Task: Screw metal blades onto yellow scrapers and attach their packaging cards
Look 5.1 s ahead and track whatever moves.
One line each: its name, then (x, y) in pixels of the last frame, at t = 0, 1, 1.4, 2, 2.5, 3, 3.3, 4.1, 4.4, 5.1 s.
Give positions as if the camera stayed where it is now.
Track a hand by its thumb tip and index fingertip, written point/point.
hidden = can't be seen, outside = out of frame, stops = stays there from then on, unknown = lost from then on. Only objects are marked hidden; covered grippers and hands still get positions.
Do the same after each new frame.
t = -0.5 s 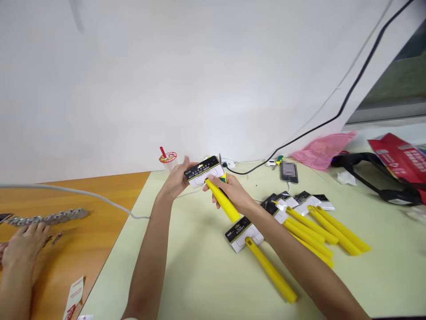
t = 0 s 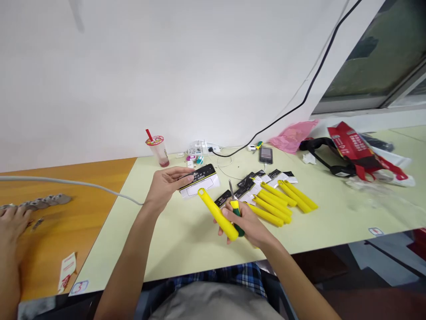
green and yellow screwdriver: (236, 210) (244, 226) (235, 229) (306, 192) (265, 211) (255, 208) (295, 214) (283, 206) (281, 206) (279, 207)
yellow scraper with card: (210, 204) (210, 215) (204, 210) (206, 195) (160, 208) stops
yellow scraper with card: (226, 204) (227, 212) (219, 213) (218, 189) (175, 196) stops
yellow scraper with card: (258, 211) (258, 211) (258, 211) (258, 211) (233, 232) (203, 216) (199, 213) stops
yellow scraper with card: (268, 207) (268, 207) (268, 207) (268, 207) (241, 231) (212, 218) (210, 215) stops
yellow scraper with card: (272, 202) (272, 202) (272, 202) (272, 202) (247, 226) (219, 215) (217, 212) stops
yellow scraper with card: (272, 196) (272, 196) (272, 196) (272, 196) (248, 212) (222, 202) stops
yellow scraper with card: (276, 193) (276, 193) (276, 193) (276, 193) (250, 202) (228, 197) stops
yellow scraper with card: (291, 194) (291, 194) (291, 194) (286, 186) (259, 200) (236, 203) stops
yellow scraper with card: (299, 193) (299, 193) (299, 193) (294, 187) (266, 198) (245, 201) stops
left hand: (197, 177)/(194, 170) (213, 212)/(206, 195) (213, 232)/(217, 210) (230, 237)/(231, 211) (242, 265)/(236, 217) (212, 227)/(218, 204) (186, 213)/(188, 197) (173, 227)/(173, 214) (172, 229)/(174, 215) (179, 234)/(185, 220)
right hand: (220, 209)/(228, 212) (233, 223)/(235, 222) (224, 227)/(222, 218) (287, 192)/(296, 189) (253, 209)/(261, 198) (246, 200)/(244, 194) (280, 201)/(280, 206) (275, 208)/(281, 191) (272, 209)/(278, 192) (271, 210)/(276, 193)

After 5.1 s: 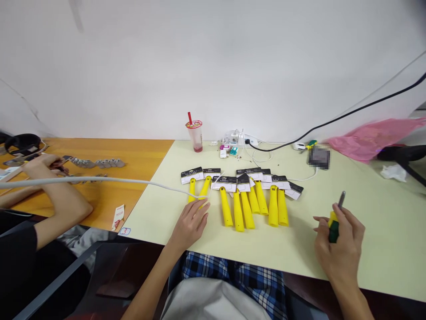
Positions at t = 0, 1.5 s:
green and yellow screwdriver: (335, 220) (300, 216)
yellow scraper with card: (237, 207) (226, 185)
yellow scraper with card: (246, 206) (234, 184)
yellow scraper with card: (252, 197) (243, 186)
yellow scraper with card: (260, 194) (252, 190)
left hand: (204, 215)/(213, 204) (243, 218)/(257, 208)
right hand: (319, 221)/(333, 202) (287, 218)/(290, 206)

